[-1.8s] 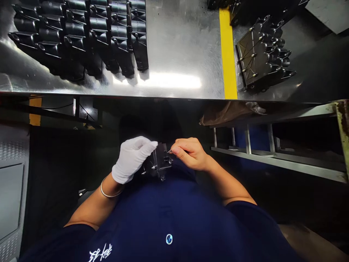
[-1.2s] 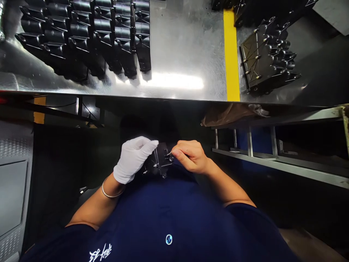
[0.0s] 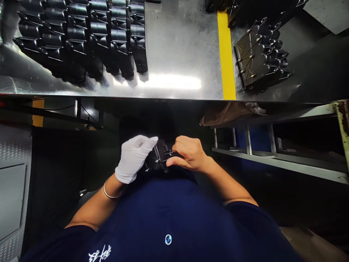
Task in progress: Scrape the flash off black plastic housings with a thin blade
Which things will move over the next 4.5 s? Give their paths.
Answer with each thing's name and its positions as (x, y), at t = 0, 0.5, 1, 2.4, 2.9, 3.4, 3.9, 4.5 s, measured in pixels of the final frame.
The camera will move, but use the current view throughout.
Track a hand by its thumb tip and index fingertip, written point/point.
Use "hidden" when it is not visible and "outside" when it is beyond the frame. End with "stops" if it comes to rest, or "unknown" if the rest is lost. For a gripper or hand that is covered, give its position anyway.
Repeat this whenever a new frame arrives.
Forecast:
black plastic housing: (158, 156) (159, 153) (153, 152) (162, 150) (159, 145) (163, 127) (153, 31) (153, 30)
thin metal scraping blade: (171, 152) (172, 148) (173, 138) (185, 157) (173, 152) (190, 133) hidden hidden
left hand: (156, 138)/(150, 150) (155, 135)/(147, 150) (153, 129)/(154, 142) (154, 133)/(151, 137) (151, 133)/(151, 140) (148, 119)/(151, 117) (148, 130)/(147, 128) (181, 130)/(177, 126)
right hand: (165, 164)/(177, 157) (166, 158)/(178, 156) (176, 141)/(173, 142) (184, 164)/(177, 163) (168, 158)/(180, 157) (173, 135)/(172, 121) (151, 52)/(158, 30) (247, 74)/(250, 78)

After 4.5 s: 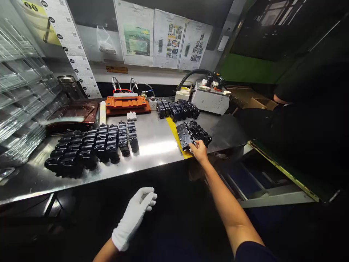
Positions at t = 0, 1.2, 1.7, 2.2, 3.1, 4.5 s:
black plastic housing: (185, 137) (138, 186) (143, 187) stops
thin metal scraping blade: hidden (152, 156) (152, 161) (151, 159) (152, 161) (156, 172)
left hand: (156, 194)/(154, 191) (132, 198)/(136, 194) (136, 197)/(136, 193) (135, 198)/(136, 192) (134, 197)/(134, 190) (134, 196)/(133, 190)
right hand: (189, 144)/(192, 144) (153, 155)/(153, 157) (150, 160)/(154, 162) (151, 159)/(157, 162) (151, 160)/(156, 163) (150, 173)/(156, 175)

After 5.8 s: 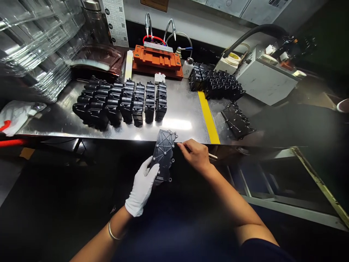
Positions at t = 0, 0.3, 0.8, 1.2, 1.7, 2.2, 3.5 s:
black plastic housing: (164, 156) (164, 156) (163, 156) (156, 169) (143, 156) (141, 161) (142, 183)
thin metal scraping blade: (184, 146) (184, 150) (181, 153) (190, 173) (185, 170) (168, 179) (170, 178)
left hand: (158, 163)/(154, 156) (158, 163)/(155, 156) (157, 162)/(155, 156) (132, 163)/(142, 157) (149, 156)/(148, 152) (151, 164)/(146, 158) (142, 174)/(138, 167)
right hand: (179, 145)/(181, 149) (179, 147)/(181, 151) (178, 149)/(180, 155) (177, 158)/(183, 164) (180, 156)/(177, 157) (164, 175)/(163, 179) (164, 180)/(162, 176)

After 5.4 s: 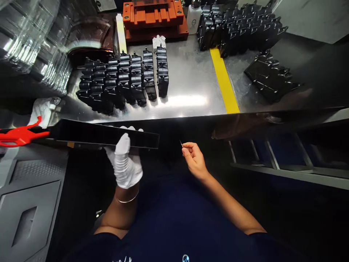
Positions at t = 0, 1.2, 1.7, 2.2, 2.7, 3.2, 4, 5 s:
black plastic housing: (106, 135) (156, 147) (159, 171) (156, 189) (163, 173) (166, 170) (169, 156) (165, 163)
thin metal scraping blade: (182, 145) (175, 167) (191, 135) (190, 153) (180, 138) (181, 143) (190, 157) (187, 157)
left hand: (128, 136)/(123, 129) (159, 143)/(157, 141) (164, 165)/(169, 159) (163, 180)/(172, 176) (169, 165)/(171, 159) (172, 161)/(173, 156) (173, 169)/(163, 147) (162, 167)/(159, 155)
right hand: (181, 149)/(180, 147) (177, 170)/(172, 167) (188, 136)/(185, 134) (190, 159)/(186, 156) (184, 140)/(178, 141) (183, 144)/(182, 150) (182, 163)/(195, 160) (188, 157)/(194, 162)

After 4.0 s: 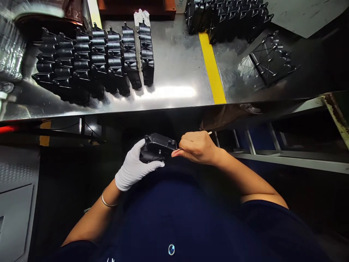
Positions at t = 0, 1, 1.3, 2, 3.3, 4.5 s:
black plastic housing: (159, 149) (154, 156) (158, 162) (158, 161) (161, 150) (149, 145)
thin metal scraping blade: (179, 149) (176, 149) (175, 148) (177, 154) (180, 140) (173, 136)
left hand: (163, 162)/(151, 140) (151, 160)/(147, 149) (149, 165)/(152, 155) (153, 165)/(155, 153) (150, 144)/(142, 129) (149, 144)/(152, 137)
right hand: (171, 156)/(185, 151) (177, 149)/(184, 153) (174, 147)/(184, 151) (173, 177)/(178, 156) (169, 146)/(171, 143) (172, 136)/(175, 138)

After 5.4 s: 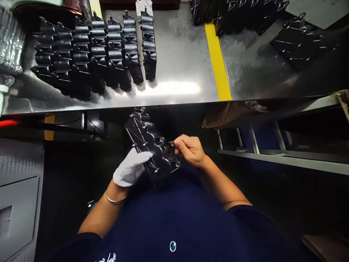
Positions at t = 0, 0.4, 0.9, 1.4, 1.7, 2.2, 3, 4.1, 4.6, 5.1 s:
black plastic housing: (151, 146) (149, 145) (150, 144) (154, 164) (157, 138) (145, 142) (148, 145) (152, 148) stops
thin metal scraping blade: (172, 143) (177, 163) (178, 150) (193, 136) (206, 135) (185, 139) (175, 141) (176, 146) (172, 140) (171, 143)
left hand: (152, 154)/(154, 146) (152, 155)/(155, 139) (153, 147)/(156, 138) (154, 146)/(162, 157) (151, 149)/(157, 161) (150, 141)/(150, 130) (151, 156)/(154, 143) (154, 147)/(157, 136) (147, 147)/(152, 138) (146, 149)/(152, 138)
right hand: (175, 141)/(174, 149) (171, 183)/(186, 167) (171, 166)/(182, 156) (180, 149)/(180, 124) (185, 142)/(183, 125) (173, 138)/(172, 143) (178, 143)/(176, 143) (169, 155)/(180, 149) (171, 141)/(179, 139) (171, 142)/(179, 139)

